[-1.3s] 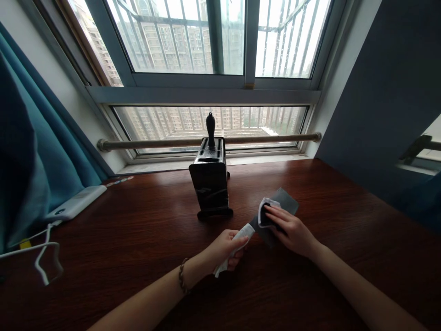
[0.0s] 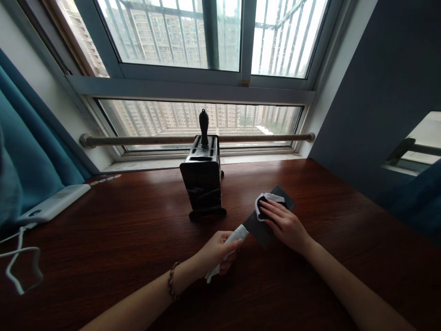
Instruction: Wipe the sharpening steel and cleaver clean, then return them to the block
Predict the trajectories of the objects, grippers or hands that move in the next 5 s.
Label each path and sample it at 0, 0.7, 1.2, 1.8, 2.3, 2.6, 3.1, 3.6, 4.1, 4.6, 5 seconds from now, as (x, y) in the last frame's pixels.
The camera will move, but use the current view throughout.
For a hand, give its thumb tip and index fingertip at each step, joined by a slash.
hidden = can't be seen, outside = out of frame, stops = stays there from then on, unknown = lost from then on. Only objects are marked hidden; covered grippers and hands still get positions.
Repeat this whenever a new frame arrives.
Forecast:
cleaver with white-wrapped handle: (254, 223) (255, 226) (247, 222) (252, 224) (253, 226) (252, 223) (252, 224) (254, 225) (245, 229) (248, 225) (253, 224)
black and white cleaning cloth: (268, 206) (300, 201) (268, 208) (270, 211) (280, 204) (276, 201) (282, 204) (308, 200) (262, 215) (266, 214) (272, 209)
right hand: (267, 222)/(260, 209) (311, 195)/(304, 193) (261, 235)/(253, 221) (268, 220)/(261, 207) (276, 209)/(279, 193) (269, 218)/(268, 200) (279, 207)/(277, 197) (320, 193)/(320, 192) (257, 243)/(248, 222) (262, 231)/(254, 216) (269, 219)/(264, 205)

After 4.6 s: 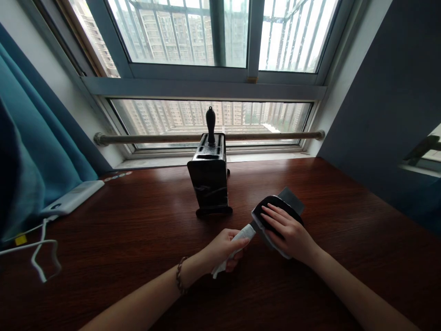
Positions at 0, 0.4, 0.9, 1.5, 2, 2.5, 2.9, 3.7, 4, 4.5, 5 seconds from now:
black and white cleaning cloth: (274, 213) (280, 208) (290, 207) (303, 203) (280, 204) (273, 212) (293, 196) (274, 206) (285, 197) (311, 197) (269, 210)
right hand: (269, 231)/(261, 215) (276, 219)/(271, 204) (288, 207)/(291, 195) (309, 198)/(308, 193) (274, 223)/(270, 209) (272, 231)/(261, 223) (293, 203)/(289, 194) (274, 225)/(263, 214) (286, 210)/(277, 199) (321, 195)/(318, 192) (269, 236)/(263, 218)

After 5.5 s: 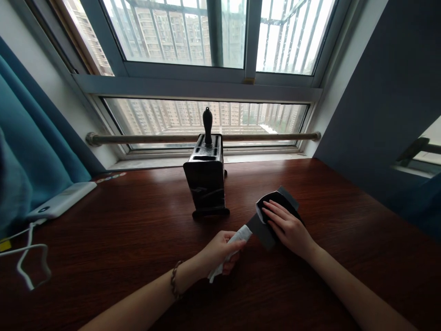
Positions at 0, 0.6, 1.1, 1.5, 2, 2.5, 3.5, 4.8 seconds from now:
black and white cleaning cloth: (273, 206) (289, 204) (304, 204) (269, 214) (290, 199) (302, 201) (281, 203) (305, 206)
left hand: (248, 240)/(241, 247) (249, 243)/(241, 249) (247, 240)/(240, 246) (247, 238)/(240, 245) (249, 243)/(242, 249) (247, 239)/(239, 246) (243, 232)/(238, 242) (246, 237)/(239, 246)
right hand: (272, 225)/(262, 211) (292, 202)/(289, 194) (306, 211)/(305, 200) (264, 233)/(254, 218) (287, 204)/(282, 191) (305, 205)/(302, 193) (279, 217)/(268, 208) (314, 197)/(309, 192)

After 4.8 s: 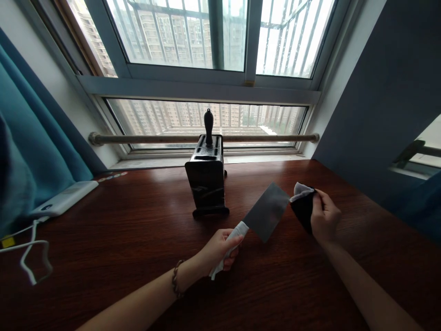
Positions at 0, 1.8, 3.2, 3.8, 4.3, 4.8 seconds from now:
cleaver with white-wrapped handle: (254, 220) (255, 220) (251, 230) (247, 228) (245, 230) (249, 233)
black and white cleaning cloth: (302, 204) (274, 242) (273, 249) (291, 230) (265, 218) (278, 209)
left hand: (244, 234)/(238, 243) (227, 240)/(234, 229) (241, 265)/(243, 259) (244, 261)/(240, 255) (245, 266)/(243, 260) (245, 269)/(241, 264)
right hand: (311, 196)/(306, 191) (284, 219)/(283, 216) (273, 223)/(273, 220) (291, 208)/(291, 208) (265, 238)/(257, 225) (275, 217)/(271, 208)

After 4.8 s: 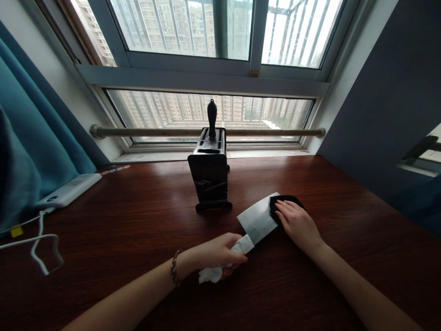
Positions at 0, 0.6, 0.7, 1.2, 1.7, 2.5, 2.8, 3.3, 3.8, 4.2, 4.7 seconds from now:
cleaver with white-wrapped handle: (252, 228) (246, 230) (246, 230) (253, 229) (253, 230) (247, 234) (247, 234) (254, 231) (247, 236) (255, 232) (255, 233)
black and white cleaning cloth: (281, 205) (261, 222) (261, 222) (271, 213) (279, 208) (263, 221) (263, 220) (282, 205) (261, 221) (280, 205) (283, 205)
right hand: (278, 212)/(274, 204) (262, 244)/(251, 234) (262, 243)/(251, 232) (272, 220)/(270, 203) (277, 215)/(277, 203) (264, 240)/(252, 225) (264, 238)/(254, 223) (281, 210)/(280, 199) (262, 238)/(250, 224) (279, 211)/(277, 199) (284, 211)/(286, 200)

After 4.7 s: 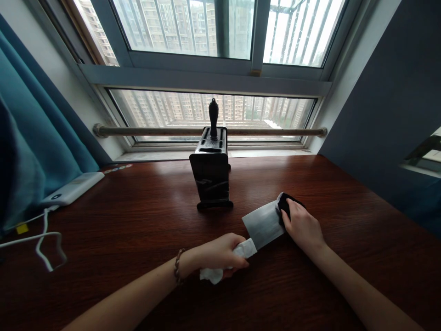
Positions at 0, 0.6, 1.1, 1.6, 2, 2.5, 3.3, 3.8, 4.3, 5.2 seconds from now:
black and white cleaning cloth: (285, 204) (292, 208) (300, 218) (298, 217) (299, 221) (300, 223) (300, 222) (300, 221) stops
right hand: (285, 210)/(287, 199) (296, 205)/(296, 210) (285, 206)/(284, 204) (288, 200)/(287, 207) (283, 211)/(286, 211) (283, 214)/(287, 214) (283, 213)/(286, 213) (284, 207)/(289, 213) (290, 198)/(291, 208) (290, 198)/(296, 209)

